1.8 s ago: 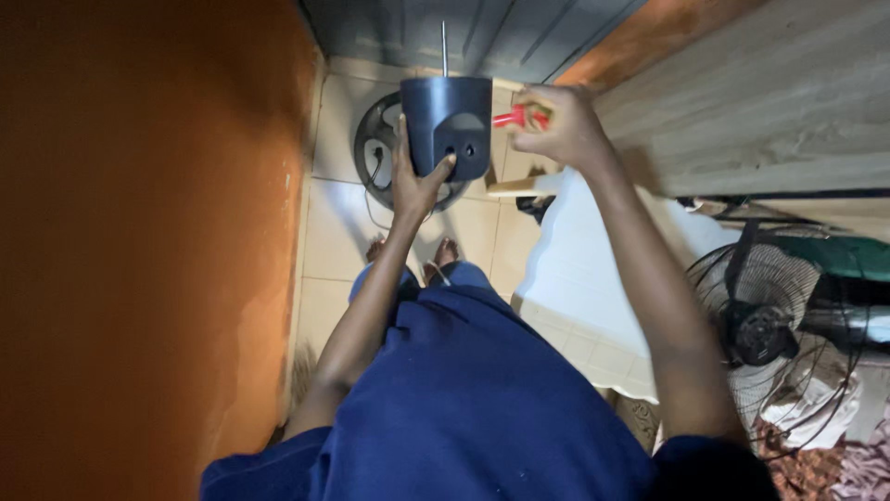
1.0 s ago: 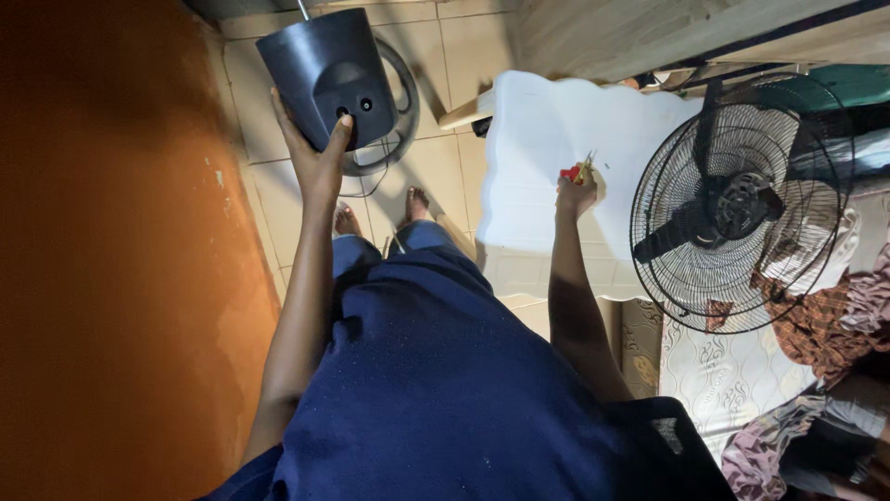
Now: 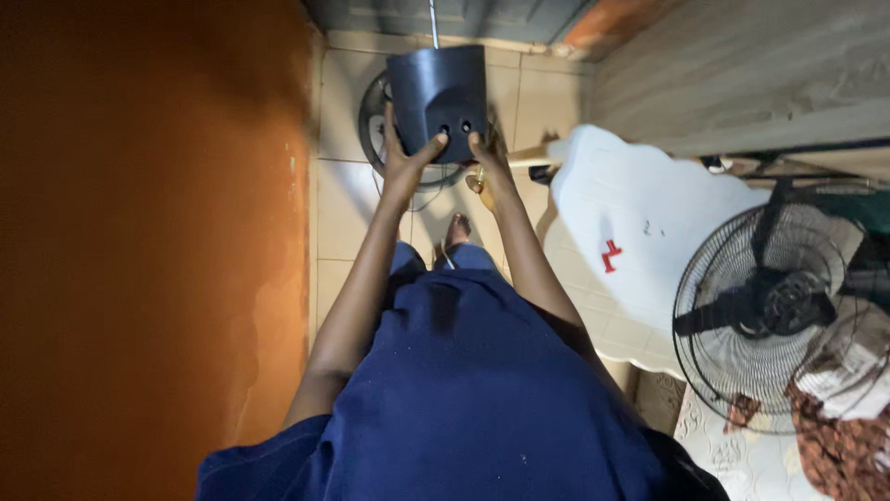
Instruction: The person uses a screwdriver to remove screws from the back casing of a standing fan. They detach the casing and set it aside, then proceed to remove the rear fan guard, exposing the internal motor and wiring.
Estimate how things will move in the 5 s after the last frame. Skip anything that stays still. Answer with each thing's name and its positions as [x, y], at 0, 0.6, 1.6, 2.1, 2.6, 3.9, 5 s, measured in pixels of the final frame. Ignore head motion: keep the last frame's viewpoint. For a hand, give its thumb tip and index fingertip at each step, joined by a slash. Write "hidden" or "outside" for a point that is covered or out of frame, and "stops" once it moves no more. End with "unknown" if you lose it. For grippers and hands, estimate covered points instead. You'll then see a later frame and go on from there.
black fan motor casing: [438, 104] [428, 96] [433, 41] [427, 5] hidden [414, 85] [415, 74]
yellow-handled screwdriver: [477, 178] [546, 262] [489, 34] [488, 25] [452, 10] [432, 68] [444, 135]
fan stand with motor and round base: [414, 132] [414, 151] [417, 122] [412, 97] hidden [381, 194] [403, 218]
left hand: [443, 140]/[388, 105] [426, 123]/[394, 109] [402, 40]/[412, 37] outside unknown
right hand: [480, 140]/[485, 124] [542, 255]/[531, 249] [448, 52]/[485, 22] outside [458, 21]/[448, 10] [437, 78]/[432, 62] [449, 146]/[444, 144]

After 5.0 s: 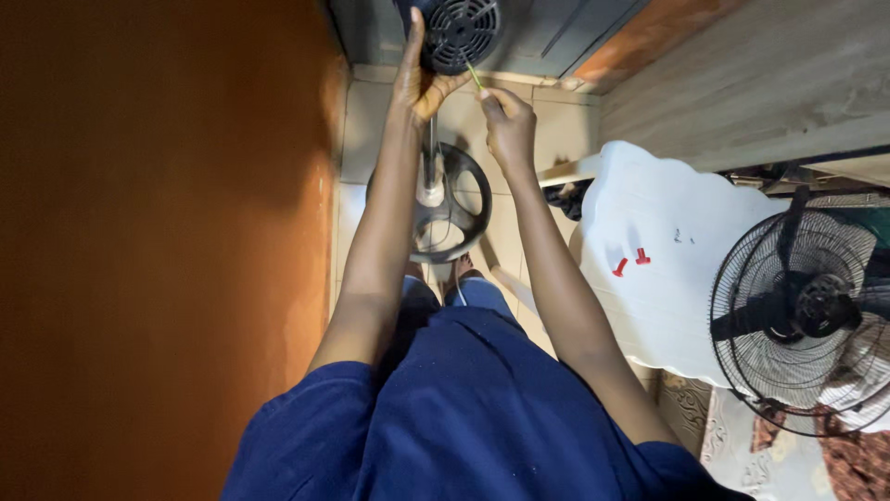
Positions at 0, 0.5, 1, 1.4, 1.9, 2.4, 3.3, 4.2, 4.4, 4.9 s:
black fan motor casing: [453, 29] [450, 27] [455, 33] [469, 30] [470, 12] [467, 11] [464, 3] outside stops
yellow-handled screwdriver: [478, 85] [479, 69] [472, 59] [479, 60] [483, 38] [477, 34] [479, 29] [486, 43] [496, 47] [480, 23]
fan stand with motor and round base: [431, 174] [436, 172] [427, 181] [402, 197] [400, 187] [398, 184] [398, 181] [409, 178] [414, 180] [427, 175]
left hand: [409, 22]/[448, 20] [438, 25]/[450, 33] [437, 28]/[454, 33] [447, 9]/[471, 25] outside/[443, 1] outside outside outside/[426, 12] outside outside
right hand: [483, 94]/[477, 96] [483, 72]/[482, 71] [474, 63]/[478, 61] [485, 60]/[484, 62] [484, 40]/[485, 40] [479, 34]/[473, 37] [478, 30]/[477, 34] [482, 52]/[484, 26] [487, 45]/[490, 37] [475, 20]/[479, 18]

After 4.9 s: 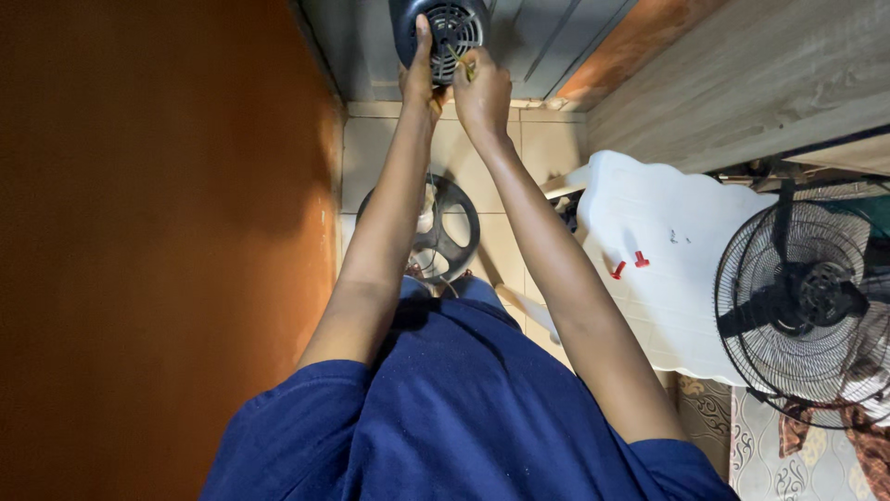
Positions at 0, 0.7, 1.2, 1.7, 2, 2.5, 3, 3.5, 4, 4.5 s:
black fan motor casing: [441, 36] [445, 37] [446, 40] [452, 37] [443, 34] [457, 36] [462, 36] [459, 37] [447, 38] [436, 39]
left hand: [423, 23]/[427, 35] [422, 24]/[427, 38] [409, 29]/[432, 37] [427, 9]/[430, 26] [416, 10]/[426, 32] [427, 13]/[437, 37] [434, 17]/[436, 32] [434, 24]/[428, 36] [451, 41]/[413, 61] [438, 48]/[409, 71]
right hand: [460, 63]/[464, 61] [459, 61]/[463, 58] [462, 65]/[464, 56] [468, 68]/[470, 66] [462, 66]/[470, 61] [466, 60]/[470, 71] [472, 61]/[474, 75] [472, 63]/[474, 72] [466, 70]/[469, 75] [475, 83]/[472, 65]

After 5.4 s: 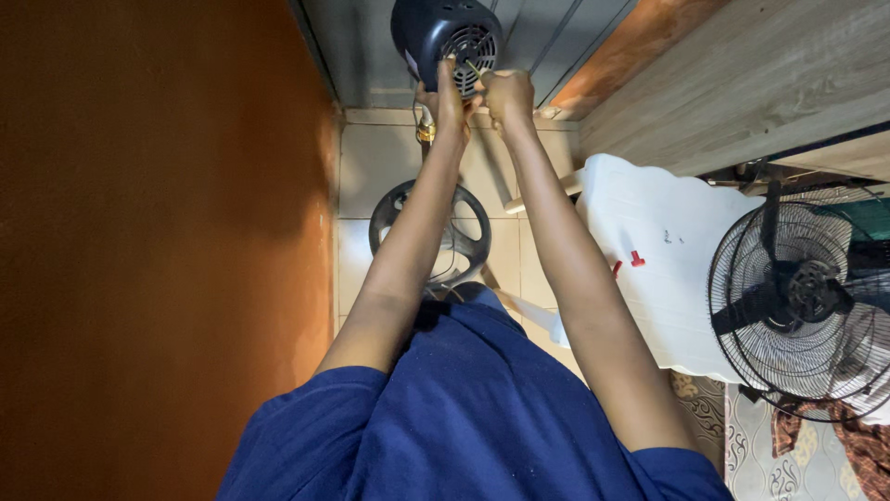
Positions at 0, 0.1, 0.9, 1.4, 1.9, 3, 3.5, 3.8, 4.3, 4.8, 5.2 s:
black fan motor casing: [446, 42] [446, 42] [451, 44] [457, 43] [428, 39] [438, 42] stops
yellow-handled screwdriver: [478, 75] [479, 74] [480, 77] [487, 79] [466, 78] [456, 67] [456, 67] [458, 69] [460, 74] [467, 78] [461, 70]
fan stand with motor and round base: [428, 209] [428, 208] [430, 207] [430, 204] [426, 218] [415, 222] stops
left hand: [448, 58]/[426, 79] [448, 60]/[423, 80] [455, 63]/[427, 81] [460, 62]/[430, 80] [417, 38]/[405, 65] [428, 48]/[413, 71] [429, 52]/[412, 68] [433, 53]/[408, 74] [433, 58]/[409, 80] [428, 53]/[402, 81] [429, 53]/[412, 74]
right hand: [484, 73]/[480, 84] [482, 73]/[482, 78] [486, 83]/[487, 78] [487, 80]/[488, 95] [461, 82]/[467, 68] [456, 73]/[460, 72] [453, 68]/[458, 70] [462, 71]/[459, 82] [463, 71]/[467, 79] [465, 87]/[470, 72] [460, 77]/[466, 67]

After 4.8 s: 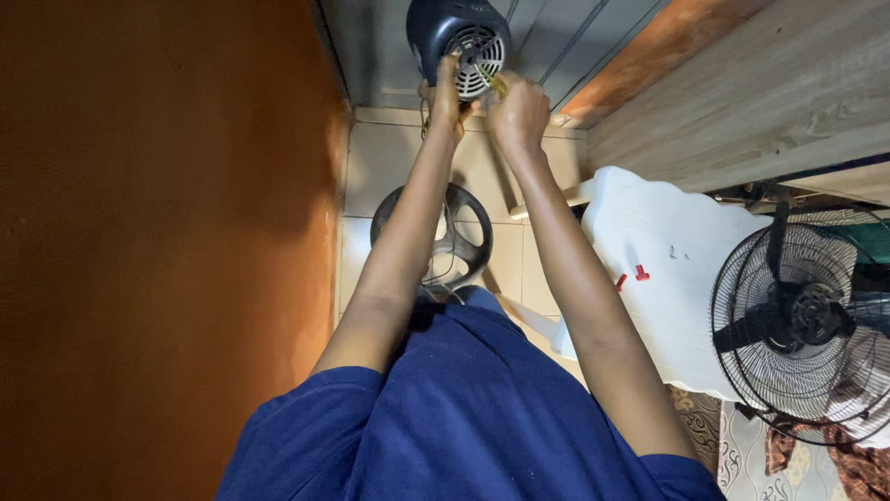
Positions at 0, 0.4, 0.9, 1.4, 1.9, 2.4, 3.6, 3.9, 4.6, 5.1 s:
left hand: [454, 55]/[425, 81] [456, 55]/[435, 74] [453, 57]/[431, 74] [454, 60]/[434, 79] [459, 67]/[431, 87] [461, 69]/[438, 87] [466, 74]/[438, 91] [466, 77]/[441, 94] stops
right hand: [491, 92]/[497, 76] [487, 81]/[494, 71] [483, 80]/[485, 74] [480, 76]/[488, 77] [484, 77]/[488, 80] [487, 81]/[493, 90] [496, 89]/[491, 79] [492, 84]/[494, 88] [493, 87]/[495, 93] [500, 96]/[494, 88]

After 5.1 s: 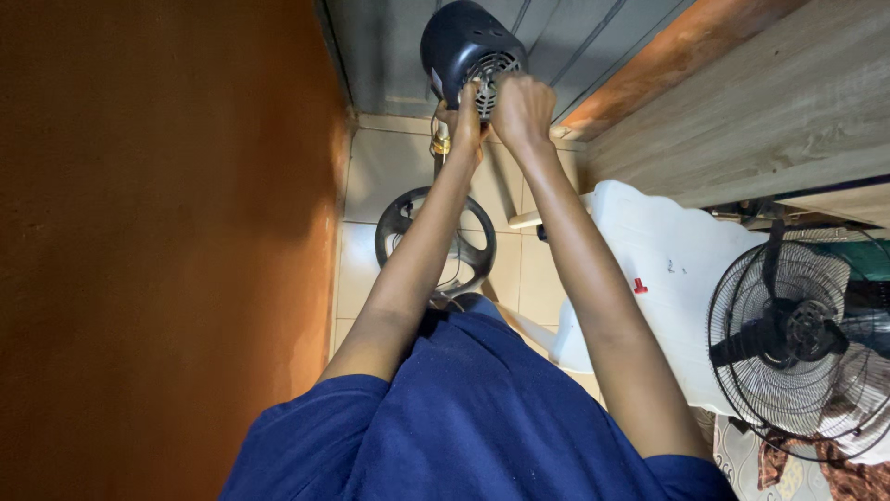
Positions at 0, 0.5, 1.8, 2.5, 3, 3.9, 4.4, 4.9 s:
black fan motor casing: [474, 58] [453, 94] [451, 392] [479, 496] outside outside outside outside
yellow-handled screwdriver: [498, 85] [548, 119] hidden hidden hidden outside outside outside
fan stand with motor and round base: [437, 221] [429, 232] [441, 388] stops
left hand: [477, 83]/[447, 99] [455, 119]/[441, 122] [417, 405]/[439, 391] [440, 496]/[466, 486] outside [568, 499]/[569, 488] outside/[591, 495] [572, 493]/[566, 469]
right hand: [508, 96]/[502, 88] [541, 129]/[540, 121] [473, 411]/[484, 353] outside/[513, 483] outside outside outside outside

